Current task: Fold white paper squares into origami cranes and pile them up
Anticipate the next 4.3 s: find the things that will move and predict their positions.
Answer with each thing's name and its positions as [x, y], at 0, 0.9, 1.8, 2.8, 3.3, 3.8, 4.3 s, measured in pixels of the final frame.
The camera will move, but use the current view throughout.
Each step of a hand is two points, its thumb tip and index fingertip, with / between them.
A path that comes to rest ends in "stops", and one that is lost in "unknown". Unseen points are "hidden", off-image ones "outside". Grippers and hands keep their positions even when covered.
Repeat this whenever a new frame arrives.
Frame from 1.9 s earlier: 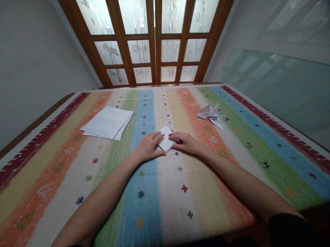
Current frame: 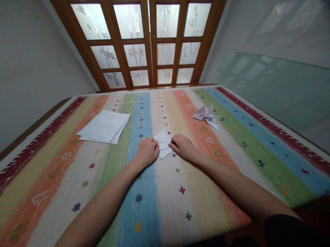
partly folded white origami paper: [163, 143] [164, 144] [166, 149] [158, 152] [163, 150] [163, 150] [165, 152]
left hand: [158, 146]/[156, 150] [156, 152]/[162, 150] [158, 150]/[157, 153] [154, 153]/[155, 150] [159, 159]/[162, 145] [158, 158]/[162, 145] [158, 156]/[163, 145]
right hand: [169, 144]/[172, 146] [175, 144]/[178, 144] [175, 139]/[164, 133] [168, 149]/[162, 153] [170, 150]/[170, 152] [169, 147]/[173, 150] [163, 144]/[166, 147]

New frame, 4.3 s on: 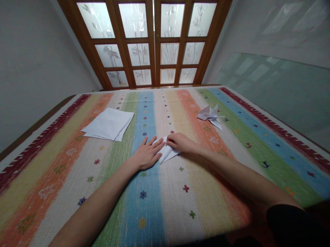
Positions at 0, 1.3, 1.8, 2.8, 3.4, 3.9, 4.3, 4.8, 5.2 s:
partly folded white origami paper: [168, 151] [167, 148] [165, 148] [166, 146] [172, 143] [171, 149] [168, 142] stops
left hand: [161, 154]/[166, 144] [163, 161]/[169, 147] [161, 155]/[165, 145] [160, 155]/[162, 137] [162, 157]/[163, 148] [171, 163]/[170, 137] [168, 153]/[163, 134] stops
right hand: [166, 143]/[169, 146] [175, 153]/[171, 150] [168, 176]/[165, 153] [173, 151]/[166, 151] [183, 142]/[177, 143] [176, 156]/[169, 140] [177, 132]/[174, 128] [173, 141]/[176, 143] [179, 140]/[178, 138]

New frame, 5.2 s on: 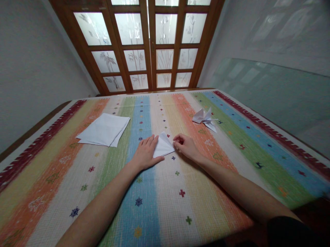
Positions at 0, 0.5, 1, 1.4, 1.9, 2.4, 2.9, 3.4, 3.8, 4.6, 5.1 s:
partly folded white origami paper: [163, 146] [163, 146] [163, 146] [161, 145] [161, 145] [161, 145] [157, 145] [157, 146] [157, 143] [159, 147] [158, 147]
left hand: [164, 158]/[159, 137] [163, 158]/[159, 137] [163, 159]/[157, 135] [161, 157]/[156, 134] [161, 156]/[157, 134] [162, 156]/[157, 134] [161, 151]/[155, 133] [155, 139]/[148, 130] [158, 146]/[151, 132] [153, 146]/[152, 133] [152, 142]/[154, 136]
right hand: [175, 143]/[174, 142] [172, 147]/[171, 145] [168, 143]/[169, 144] [170, 143]/[165, 149] [170, 148]/[166, 144] [170, 146]/[169, 147] [162, 154]/[157, 153] [158, 160]/[161, 157] [160, 152]/[164, 155] [165, 152]/[167, 153] [165, 152]/[164, 150]

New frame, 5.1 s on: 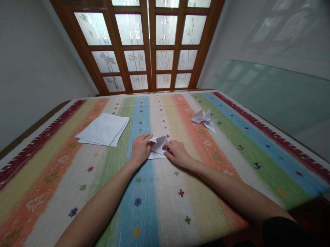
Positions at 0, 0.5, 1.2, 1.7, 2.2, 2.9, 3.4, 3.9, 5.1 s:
partly folded white origami paper: [158, 148] [157, 146] [154, 145] [156, 143] [153, 142] [158, 148] [160, 155] stops
left hand: [151, 142]/[153, 136] [153, 148]/[152, 139] [151, 149]/[152, 136] [153, 146]/[150, 137] [150, 145]/[150, 136] [153, 143]/[155, 138] [159, 144]/[159, 141] [156, 145]/[158, 143] [157, 145]/[159, 144]
right hand: [164, 152]/[163, 150] [164, 150]/[161, 144] [151, 153]/[150, 153] [155, 143]/[155, 147] [150, 144]/[150, 148] [159, 139]/[156, 141] [161, 137]/[161, 139] [166, 136]/[165, 135] [171, 135]/[165, 135]

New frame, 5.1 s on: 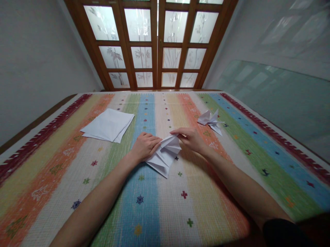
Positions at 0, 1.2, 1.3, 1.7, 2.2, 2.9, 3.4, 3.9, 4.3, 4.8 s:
partly folded white origami paper: [164, 154] [166, 150] [165, 145] stops
left hand: [161, 144]/[163, 143] [161, 142]/[160, 131] [159, 141]/[159, 133] [159, 148]/[163, 148] [163, 152]/[163, 150] [162, 154]/[162, 151] [162, 153]/[162, 154] [161, 153]/[160, 152] [162, 153]/[160, 153] [163, 153]/[168, 148]
right hand: [176, 135]/[170, 135] [171, 135]/[166, 137] [169, 135]/[165, 135] [180, 147]/[172, 144] [172, 147]/[169, 148] [168, 147]/[170, 130] [171, 142]/[167, 132] [173, 145]/[163, 140] [171, 137]/[173, 140] [166, 138]/[158, 131]

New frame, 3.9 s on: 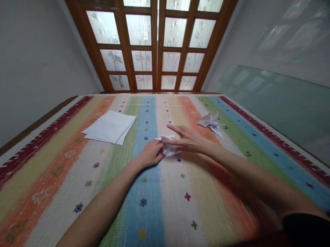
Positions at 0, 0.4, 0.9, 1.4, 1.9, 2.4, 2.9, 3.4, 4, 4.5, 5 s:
partly folded white origami paper: [169, 147] [170, 146] [169, 146] [168, 145] [168, 162] [162, 169] [160, 166] [168, 159] [170, 157] [171, 140] [171, 146]
left hand: [164, 155]/[163, 154] [164, 155]/[163, 155] [165, 155]/[170, 150] [163, 145]/[163, 142] [160, 140]/[159, 145] [159, 136]/[158, 143] [157, 135]/[157, 138] [166, 153]/[167, 153] [173, 173]/[168, 144] [156, 145]/[161, 133] [171, 158]/[169, 145]
right hand: [175, 147]/[165, 142] [173, 139]/[175, 142] [168, 140]/[160, 133] [169, 137]/[168, 139] [165, 140]/[165, 142] [162, 149]/[163, 152] [162, 153]/[165, 154] [173, 154]/[168, 155] [175, 156]/[172, 147] [173, 148]/[170, 150] [176, 152]/[172, 143]

